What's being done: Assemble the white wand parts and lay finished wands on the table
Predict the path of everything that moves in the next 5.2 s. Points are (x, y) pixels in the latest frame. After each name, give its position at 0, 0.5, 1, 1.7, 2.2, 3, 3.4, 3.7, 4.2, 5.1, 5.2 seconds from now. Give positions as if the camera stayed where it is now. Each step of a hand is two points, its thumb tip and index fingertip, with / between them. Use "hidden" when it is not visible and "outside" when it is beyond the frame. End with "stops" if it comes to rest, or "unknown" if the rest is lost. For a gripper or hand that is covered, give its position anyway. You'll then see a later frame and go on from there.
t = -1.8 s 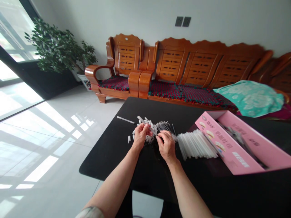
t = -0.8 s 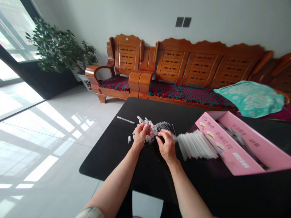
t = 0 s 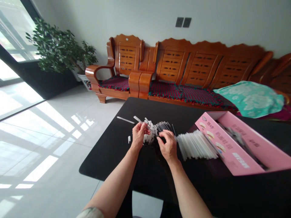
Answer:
white translucent wand: (141, 122) (136, 122) (132, 122) (131, 121) (156, 133) stops
left hand: (146, 123)/(148, 126) (140, 121)/(142, 124) (135, 121)/(138, 124) (136, 120)/(138, 122) (154, 129)/(153, 127) (151, 126)/(154, 127) stops
right hand: (160, 136)/(160, 137) (164, 135)/(161, 136) (165, 135)/(164, 136) (170, 135)/(168, 136) (164, 135)/(163, 131) (158, 136)/(155, 140) (157, 137)/(155, 139) (158, 137)/(154, 142) (158, 136)/(153, 140) (156, 137)/(154, 138) (157, 136)/(153, 137)

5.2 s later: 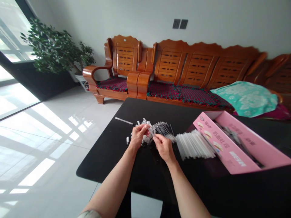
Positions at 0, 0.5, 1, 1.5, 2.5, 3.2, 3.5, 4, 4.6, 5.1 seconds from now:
white translucent wand: (152, 133) (158, 132) (197, 134) (202, 135) hidden hidden hidden hidden hidden hidden
white translucent wand: (124, 121) (124, 121) (124, 121) (124, 121) (124, 121) (152, 121) (146, 122) stops
left hand: (148, 125)/(151, 127) (139, 121)/(141, 123) (152, 129)/(151, 129) (136, 123)/(138, 123) (126, 125)/(124, 120) (154, 130)/(154, 122) (153, 128)/(154, 128) stops
right hand: (155, 136)/(152, 138) (159, 136)/(157, 136) (195, 135)/(195, 133) (197, 137)/(199, 134) (179, 133)/(178, 129) (158, 136)/(155, 139) (158, 136)/(156, 139) (158, 136)/(156, 139) (158, 136)/(158, 137) (159, 136)/(157, 137)

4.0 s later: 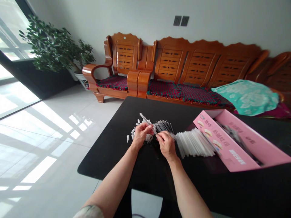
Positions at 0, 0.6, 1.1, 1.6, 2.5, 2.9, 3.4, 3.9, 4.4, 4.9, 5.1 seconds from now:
white translucent wand: (146, 121) (146, 121) (146, 121) (146, 121) (146, 121) (138, 120) (140, 120) (125, 119) (140, 120) (153, 130) (153, 130)
left hand: (152, 126)/(152, 127) (153, 126)/(152, 127) (153, 125)/(152, 128) (153, 126)/(152, 128) (152, 126)/(152, 128) (146, 122)/(146, 125) (148, 123)/(149, 124) (133, 118)/(133, 119) (147, 124)/(146, 122) (155, 131)/(155, 129) (155, 132)/(156, 129)
right hand: (158, 134)/(156, 137) (158, 134)/(158, 136) (159, 134)/(157, 135) (158, 135)/(158, 135) (158, 135)/(156, 135) (165, 134)/(164, 134) (164, 134)/(163, 132) (168, 133)/(166, 134) (201, 143)/(200, 143) (166, 132)/(162, 128) (158, 134)/(155, 132)

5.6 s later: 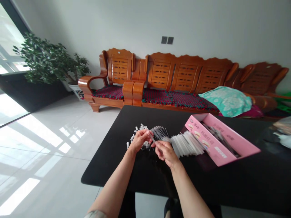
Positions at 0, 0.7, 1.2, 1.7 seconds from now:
white translucent wand: (153, 139) (154, 135) (162, 137) (170, 136)
left hand: (150, 132)/(153, 135) (150, 127)/(151, 132) (147, 130)/(146, 130) (149, 131)/(149, 129)
right hand: (156, 141)/(152, 146) (158, 140)/(157, 145) (165, 139)/(164, 141) (173, 140)/(172, 143)

